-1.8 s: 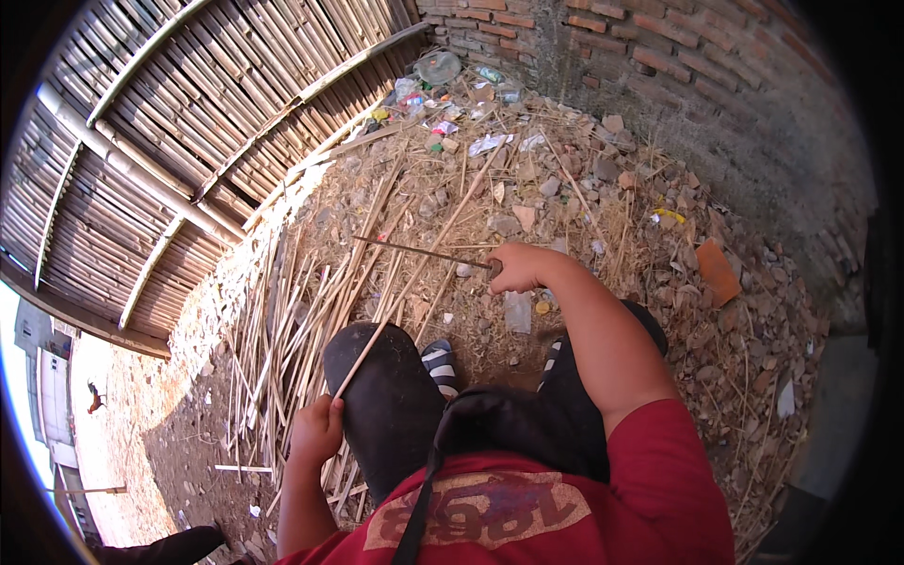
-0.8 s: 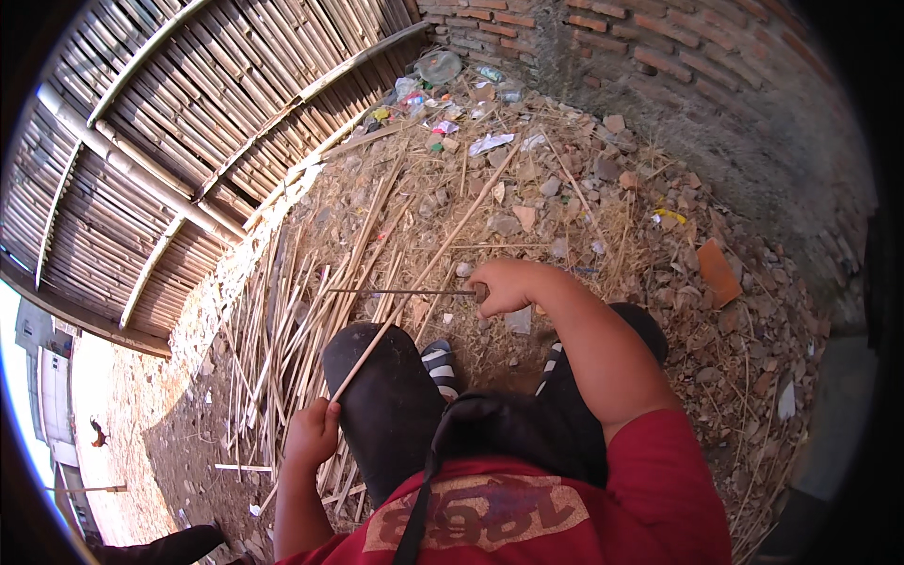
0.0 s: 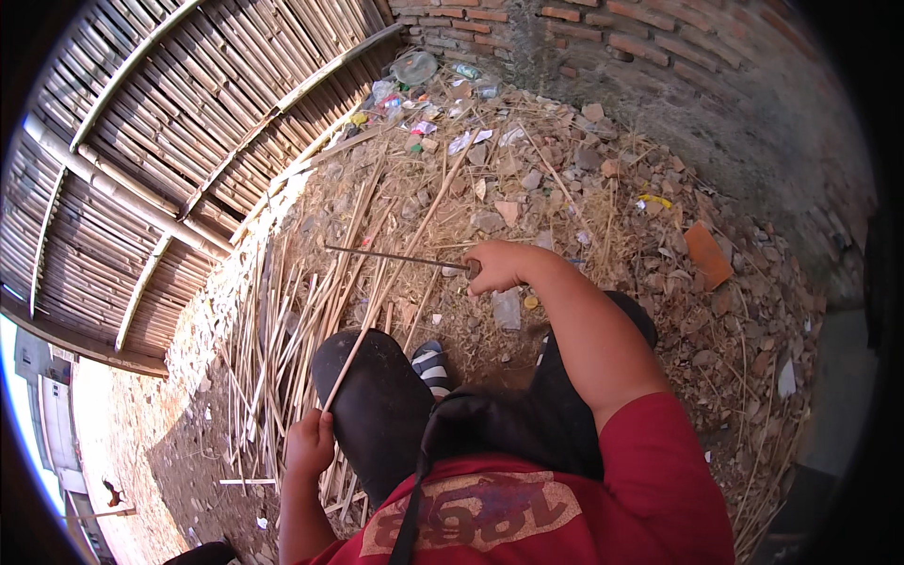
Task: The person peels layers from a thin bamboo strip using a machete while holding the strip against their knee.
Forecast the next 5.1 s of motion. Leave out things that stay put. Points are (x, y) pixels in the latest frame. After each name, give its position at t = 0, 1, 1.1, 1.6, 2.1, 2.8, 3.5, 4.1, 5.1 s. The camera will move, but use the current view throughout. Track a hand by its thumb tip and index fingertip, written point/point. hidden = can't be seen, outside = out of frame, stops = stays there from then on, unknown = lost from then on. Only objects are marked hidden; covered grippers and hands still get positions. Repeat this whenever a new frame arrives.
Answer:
machete: (403, 257) (384, 296) (393, 291) (406, 247) (391, 286) (398, 251) (417, 245) (442, 206) (392, 270)
right hand: (471, 299)/(472, 287) (463, 309)/(464, 297) (468, 305)/(467, 297) (473, 291)/(474, 281) (468, 306)/(464, 289) (466, 297)/(469, 284) (472, 289)/(474, 277) (488, 259)/(486, 253) (477, 279)/(475, 272)

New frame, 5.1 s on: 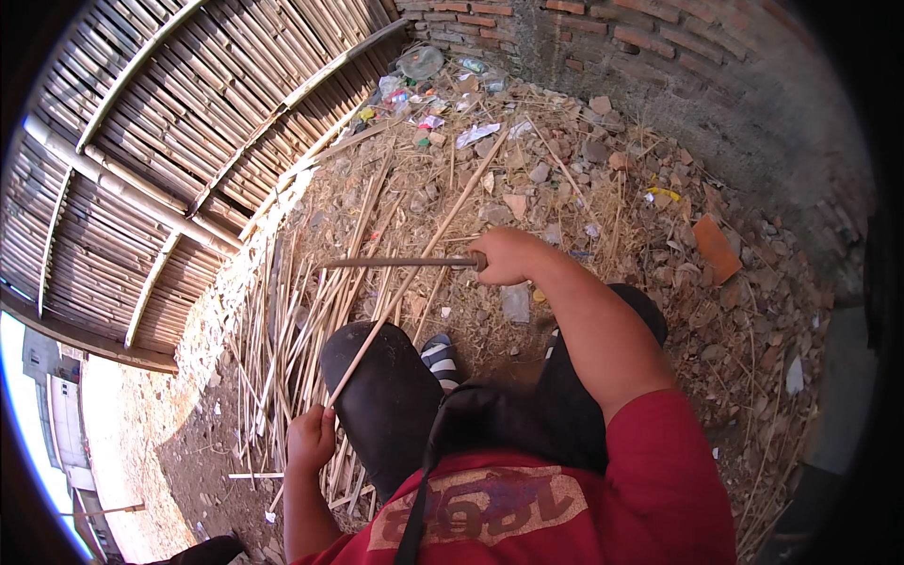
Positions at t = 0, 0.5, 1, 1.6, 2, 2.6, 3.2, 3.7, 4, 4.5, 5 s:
machete: (404, 261) (476, 177) (430, 219) (523, 127) (519, 142) (607, 196) (630, 218) (626, 220) stops
thin bamboo strip: (400, 292) (411, 288) (405, 291) (298, 361) hidden hidden hidden hidden hidden hidden hidden
thin bamboo strip: hidden hidden hidden hidden hidden (377, 355) (377, 355) (375, 362) (361, 352) (351, 322) (358, 339)
left hand: (330, 411)/(322, 426) (328, 408)/(320, 424) (330, 411)/(321, 425) (280, 404)/(277, 419) (252, 379)/(239, 375) (377, 412)/(356, 409) (378, 407)/(364, 405) (373, 409)/(366, 406) (355, 399)/(349, 400) (352, 395)/(346, 399) (361, 395)/(349, 397)
right hand: (489, 271)/(487, 264) (514, 235)/(515, 227) (500, 249)/(499, 243) (537, 199)/(548, 191) (545, 207)/(554, 199) (643, 252)/(649, 245) (666, 270)/(669, 266) (663, 271)/(668, 260) (664, 272)/(668, 263) (659, 268)/(664, 254) (656, 269)/(663, 254)

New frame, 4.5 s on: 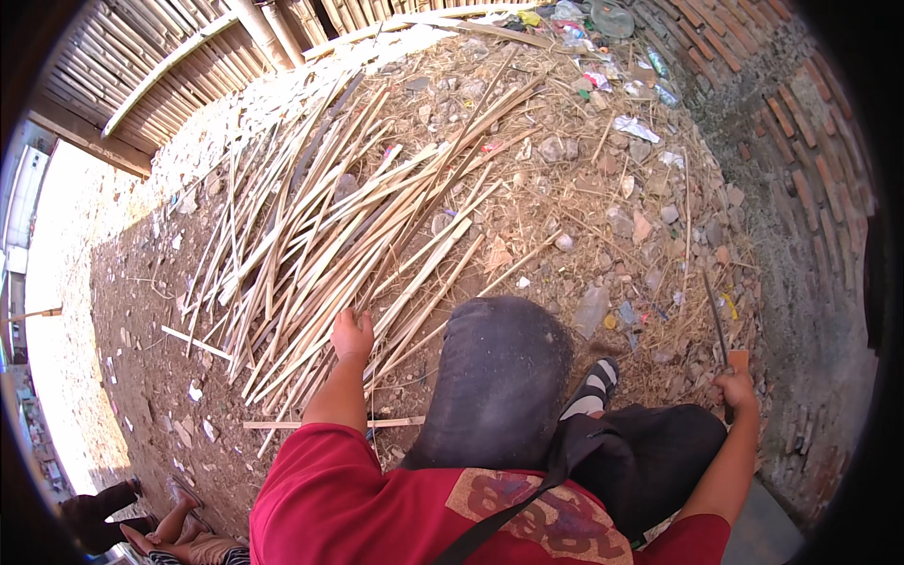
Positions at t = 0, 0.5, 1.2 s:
machete: (716, 323) (715, 323) (712, 286)
thin bamboo strip: (410, 230) (408, 254) (364, 264)
right hand: (716, 381)/(722, 371) (716, 381)/(722, 371) (710, 346)/(721, 332)

